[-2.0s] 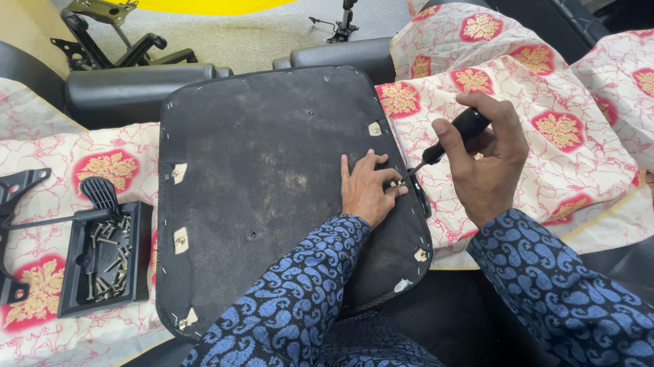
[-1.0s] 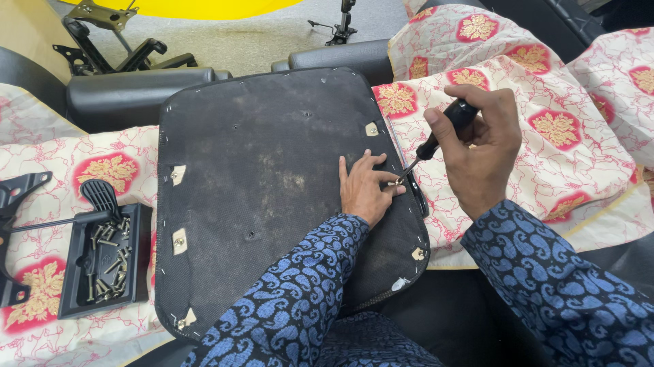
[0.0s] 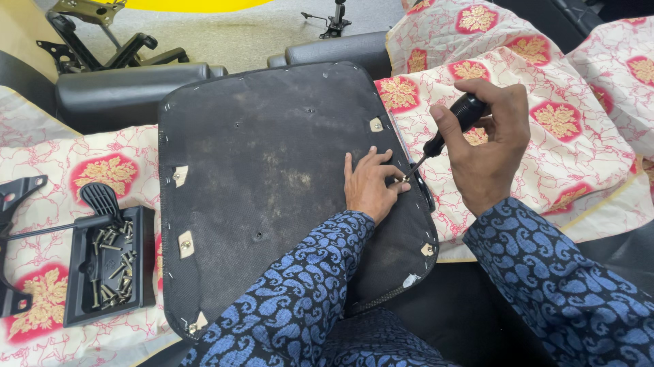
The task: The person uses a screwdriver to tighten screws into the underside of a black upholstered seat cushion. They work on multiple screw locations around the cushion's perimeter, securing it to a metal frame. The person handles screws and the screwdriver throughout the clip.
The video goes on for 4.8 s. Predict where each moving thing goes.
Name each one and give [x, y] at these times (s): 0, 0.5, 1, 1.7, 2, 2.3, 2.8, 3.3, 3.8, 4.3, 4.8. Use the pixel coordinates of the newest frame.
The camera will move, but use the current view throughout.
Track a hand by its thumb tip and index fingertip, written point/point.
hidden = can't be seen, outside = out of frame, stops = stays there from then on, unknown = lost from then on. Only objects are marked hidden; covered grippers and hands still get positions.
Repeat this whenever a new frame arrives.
right hand: [438, 113]/[462, 89] [436, 109]/[456, 86] [442, 108]/[461, 85] [462, 113]/[483, 74] [445, 110]/[465, 92] [465, 115]/[477, 80] [465, 112]/[481, 74] [469, 111]/[476, 77] [474, 114]/[484, 80] [472, 114]/[478, 75] [466, 116]/[479, 80]

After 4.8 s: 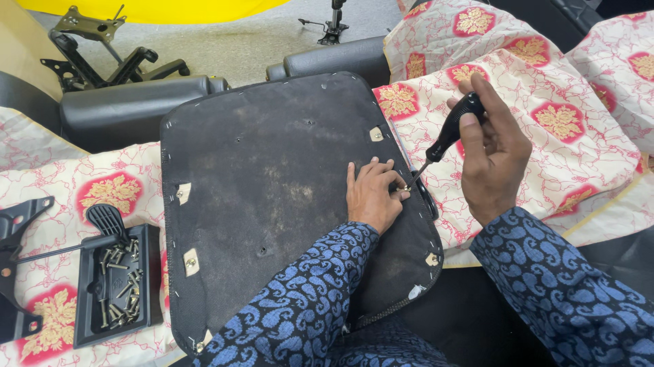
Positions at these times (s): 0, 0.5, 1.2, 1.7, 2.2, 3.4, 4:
right hand: [468, 126]/[479, 90] [469, 124]/[478, 88] [463, 117]/[467, 91] [456, 113]/[465, 85] [454, 107]/[459, 78] [477, 121]/[482, 82] [475, 121]/[482, 81]

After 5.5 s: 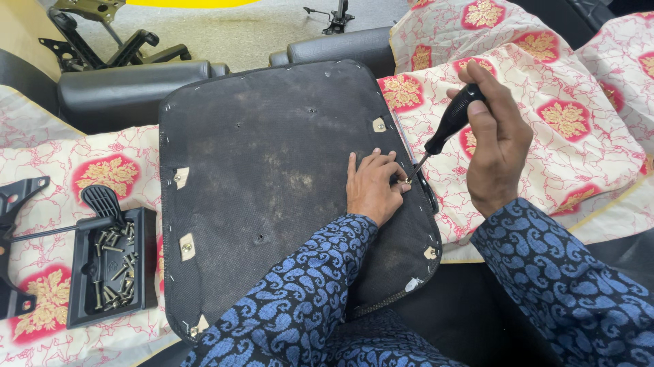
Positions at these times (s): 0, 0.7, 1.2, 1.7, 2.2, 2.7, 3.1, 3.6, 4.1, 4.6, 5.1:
black-handled screwdriver: [442, 134] [441, 132] [448, 136] [449, 133] [452, 133] [455, 132] [456, 137] [455, 138] stops
right hand: [478, 111]/[474, 75] [460, 108]/[467, 76] [472, 112]/[477, 81] [473, 109]/[476, 74] [480, 105]/[478, 72] [486, 102]/[479, 69] [460, 101]/[464, 86] [460, 108]/[465, 87] [454, 115]/[455, 95] [459, 115]/[459, 92] [458, 120]/[457, 93]

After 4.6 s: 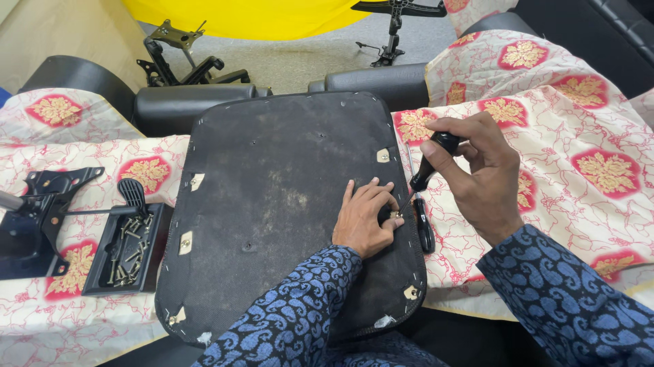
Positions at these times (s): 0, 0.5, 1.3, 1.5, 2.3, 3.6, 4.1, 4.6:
right hand: [428, 145]/[430, 122] [431, 150]/[430, 122] [427, 147]/[434, 114] [440, 147]/[446, 104] [427, 139]/[433, 115] [445, 151]/[439, 119] [446, 147]/[445, 113] [440, 145]/[444, 113]

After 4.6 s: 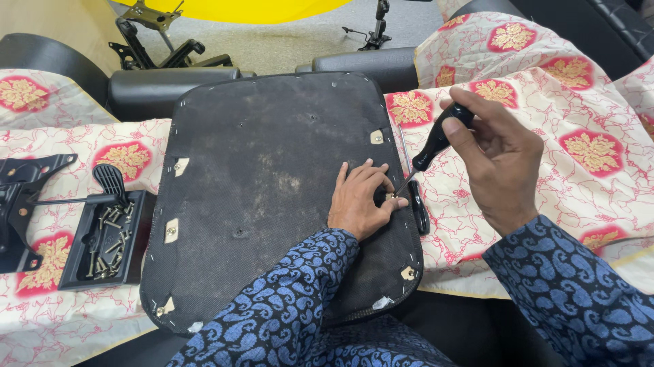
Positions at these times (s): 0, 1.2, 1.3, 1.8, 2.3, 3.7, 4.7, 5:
right hand: [446, 122]/[450, 88] [453, 120]/[451, 95] [459, 121]/[454, 84] [460, 129]/[459, 84] [466, 122]/[453, 85] [454, 116]/[445, 83] [450, 117]/[444, 88] [429, 119]/[436, 96]

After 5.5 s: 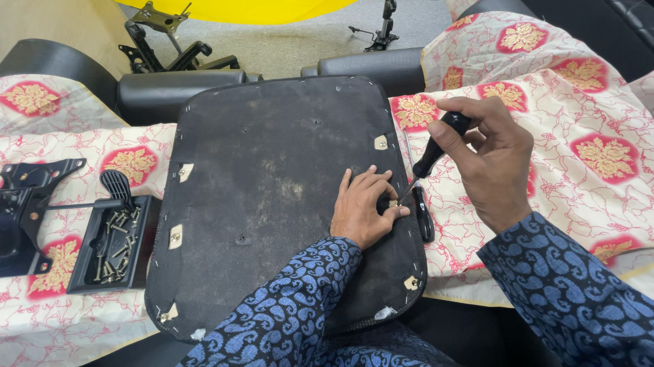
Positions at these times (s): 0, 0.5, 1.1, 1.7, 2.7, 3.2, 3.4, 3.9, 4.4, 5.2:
right hand: [434, 131]/[441, 106] [430, 122]/[439, 96] [429, 123]/[428, 96] [438, 119]/[429, 101] [425, 124]/[426, 100] [441, 116]/[432, 97] [446, 122]/[438, 92] [452, 135]/[443, 102] [453, 134]/[454, 97] [436, 126]/[442, 103]

